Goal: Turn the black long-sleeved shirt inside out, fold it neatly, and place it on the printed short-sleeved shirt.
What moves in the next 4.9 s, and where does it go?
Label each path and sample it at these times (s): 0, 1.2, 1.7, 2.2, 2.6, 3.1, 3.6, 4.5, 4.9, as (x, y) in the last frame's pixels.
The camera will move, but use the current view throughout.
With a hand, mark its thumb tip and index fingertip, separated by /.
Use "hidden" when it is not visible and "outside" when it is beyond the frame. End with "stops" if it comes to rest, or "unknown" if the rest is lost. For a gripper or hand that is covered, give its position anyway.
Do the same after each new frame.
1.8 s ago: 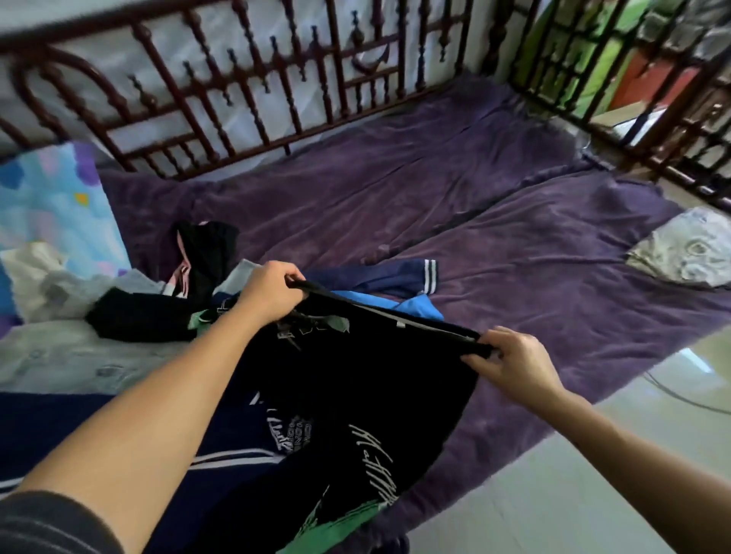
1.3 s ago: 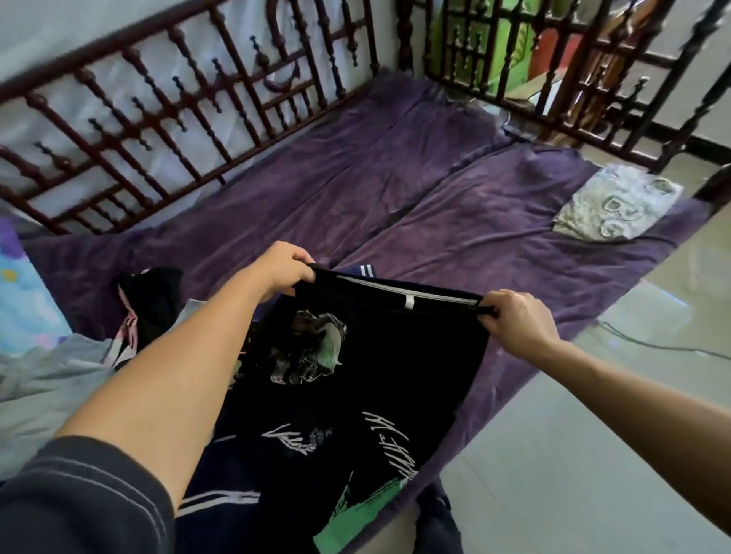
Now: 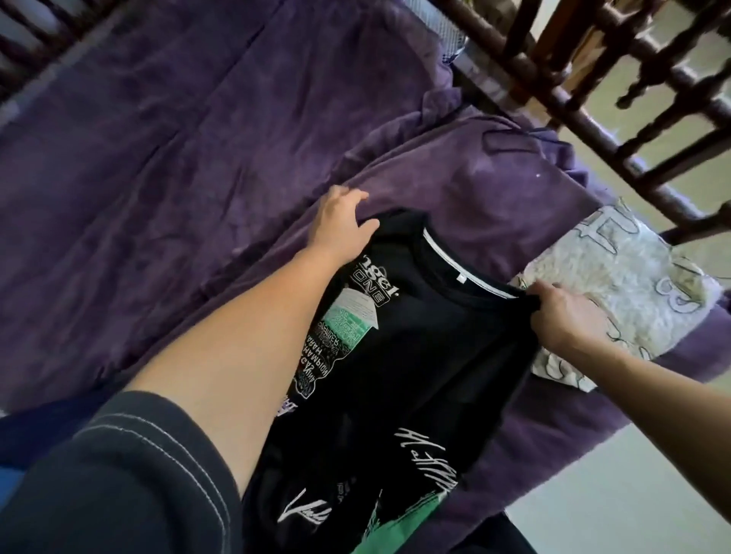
black long-sleeved graphic shirt: (383, 394) (309, 398) (303, 382) (315, 394) (324, 399) (349, 402) (333, 428) (285, 392) (270, 331)
left hand: (372, 223)/(362, 200) (29, 333)/(35, 335) (112, 368)/(112, 366) (270, 517)/(236, 515) outside outside outside (78, 352)/(73, 354) outside
right hand: (543, 315)/(531, 295) (200, 212)/(197, 203) (302, 322)/(294, 288) (428, 401)/(450, 360) (476, 447)/(479, 456) (492, 404)/(534, 382) (525, 460)/(492, 404) (412, 306)/(417, 308) (296, 220)/(305, 224)

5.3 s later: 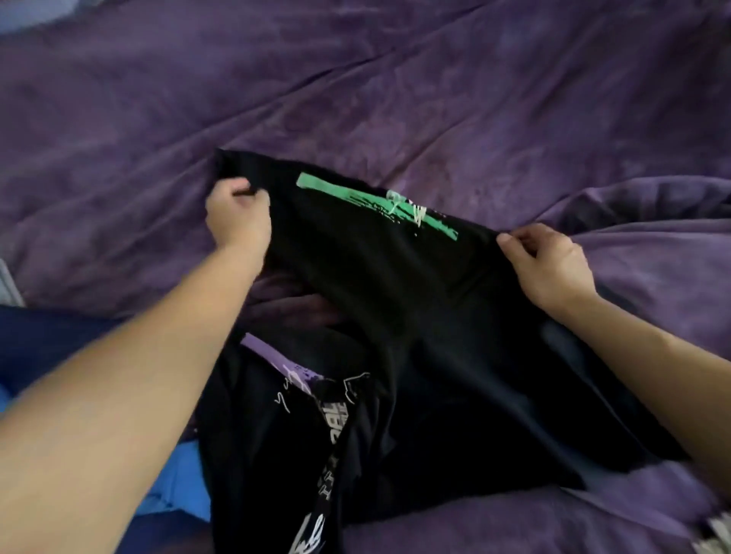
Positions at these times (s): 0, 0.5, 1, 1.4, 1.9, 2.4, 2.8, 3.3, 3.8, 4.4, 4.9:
black long-sleeved graphic shirt: (423, 383) (425, 395) (419, 375) (425, 367) (439, 450) (454, 433) (440, 416) (450, 459) (442, 466) (432, 479) (426, 475)
left hand: (263, 193)/(251, 184) outside/(309, 541) (189, 353)/(154, 345) (244, 430)/(224, 432) (198, 513)/(170, 503) (308, 395)/(302, 375) (281, 256)/(282, 260) (307, 266)/(311, 267) (217, 425)/(251, 429) (333, 378)/(290, 354) (179, 539)/(152, 522)
right hand: (500, 235)/(510, 242) (536, 302)/(559, 299) (616, 258)/(628, 271) (628, 384)/(639, 393) (678, 452)/(712, 450) (431, 238)/(457, 199) (381, 250)/(382, 229) (446, 292)/(430, 273) (401, 540)/(352, 503) outside/(437, 514) (458, 521)/(443, 479)

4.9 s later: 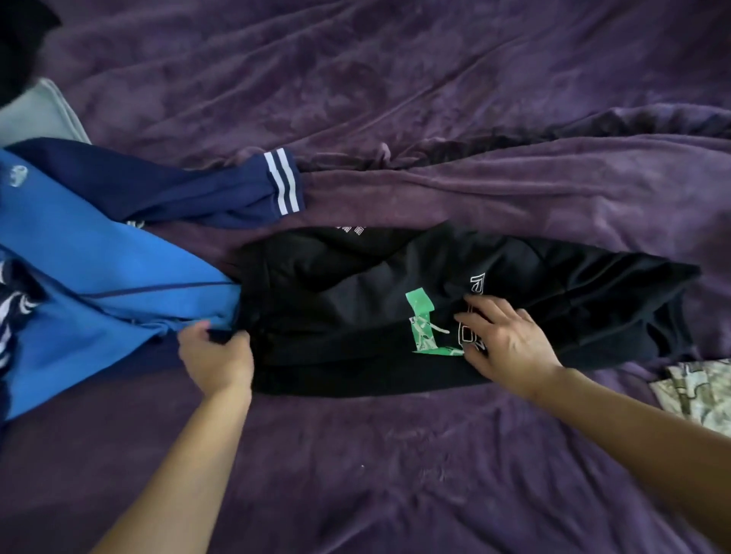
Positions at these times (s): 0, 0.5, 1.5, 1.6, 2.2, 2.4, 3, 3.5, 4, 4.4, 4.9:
black long-sleeved graphic shirt: (451, 308) (456, 310) (393, 314) (385, 305) (414, 306) (347, 306) (247, 315) (282, 307) (432, 374) outside outside
left hand: (240, 336)/(217, 321) (364, 319)/(368, 282) (355, 306)/(364, 295) (399, 319)/(398, 301) (407, 300)/(418, 276) (297, 274)/(303, 257) (287, 280)/(292, 249) (306, 255)/(285, 227) (418, 300)/(384, 288) outside/(689, 229) outside
right hand: (469, 353)/(461, 321) (578, 296)/(615, 261) (462, 318)/(467, 295) (490, 298)/(520, 271) (492, 292)/(499, 281) (401, 277)/(433, 260) (328, 333)/(348, 296) (342, 306)/(388, 276) (468, 352)/(510, 311) outside outside

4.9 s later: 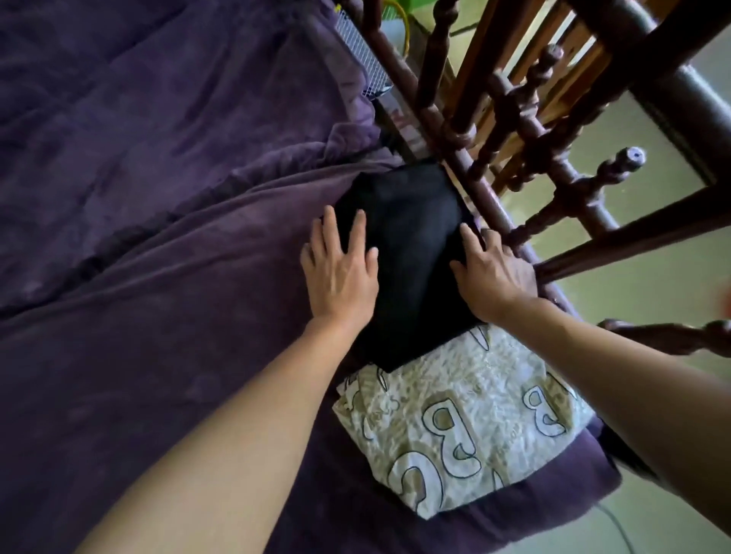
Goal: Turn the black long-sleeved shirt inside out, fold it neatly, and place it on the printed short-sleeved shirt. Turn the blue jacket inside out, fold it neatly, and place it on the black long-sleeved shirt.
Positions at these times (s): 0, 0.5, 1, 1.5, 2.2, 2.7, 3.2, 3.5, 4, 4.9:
left hand: (372, 251)/(355, 214) (347, 331)/(346, 295) outside outside outside outside outside outside outside unknown
right hand: (454, 261)/(466, 221) (423, 296)/(434, 252) outside outside outside outside outside outside outside unknown

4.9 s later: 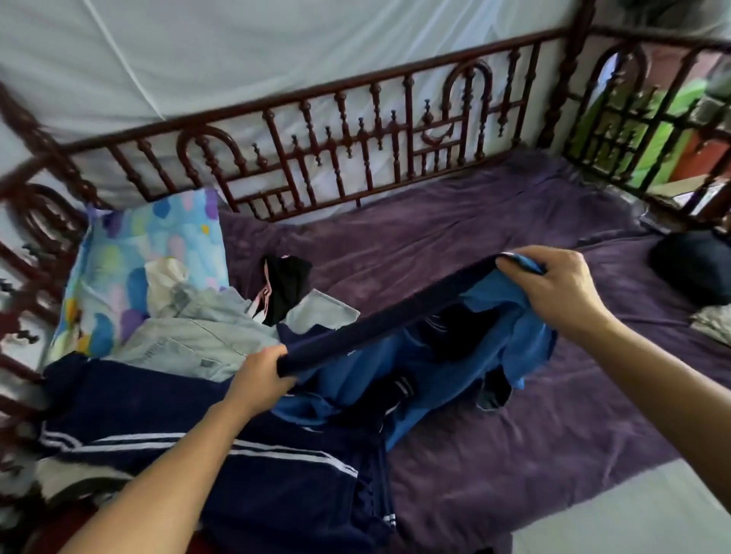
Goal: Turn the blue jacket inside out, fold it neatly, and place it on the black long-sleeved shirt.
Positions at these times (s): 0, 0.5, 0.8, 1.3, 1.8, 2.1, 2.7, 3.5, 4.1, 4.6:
blue jacket with navy striped sleeves: (423, 348) (355, 331) (309, 347) (184, 318) (444, 360) (538, 343) (573, 364) (546, 340) (543, 342) (544, 323)
left hand: (294, 379)/(288, 370) (172, 154)/(164, 161) (95, 113)/(108, 137) outside (404, 201)/(417, 202) (532, 212)/(543, 214) (570, 275)/(559, 271) (444, 268)/(443, 267) (468, 357)/(439, 360) (426, 315)/(422, 322)
right hand: (499, 258)/(498, 263) (515, 86)/(525, 105) (394, 179)/(419, 197) (307, 0)/(283, 28) (602, 282)/(617, 294) (680, 293)/(684, 307) (697, 316)/(690, 320) (594, 264)/(599, 270) (590, 282)/(597, 291) (606, 252)/(608, 252)

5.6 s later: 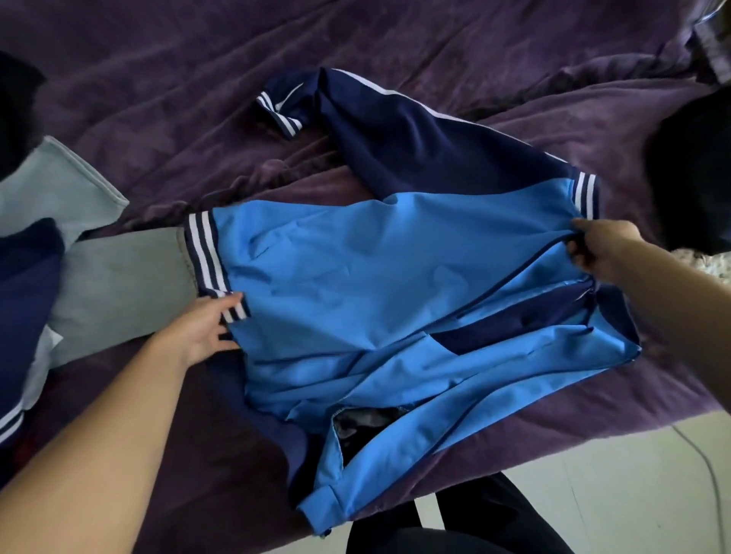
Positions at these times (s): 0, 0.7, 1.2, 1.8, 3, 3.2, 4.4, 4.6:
blue jacket with navy striped sleeves: (405, 297) (394, 298) (413, 318) (424, 313) (404, 297) (409, 297) (412, 295) (424, 318)
left hand: (246, 298)/(250, 300) (327, 350)/(324, 349) (385, 445)/(376, 445) (411, 477)/(384, 447) (375, 445)/(354, 415) (317, 401)/(313, 377) (254, 397)/(255, 390) (224, 439)/(210, 446)
right hand: (569, 223)/(572, 230) (559, 298)/(567, 275) (583, 335)/(578, 305) (564, 318)/(557, 302) (554, 367)/(534, 330) (532, 338)/(518, 306) (595, 309)/(585, 295) (615, 308)/(604, 300)

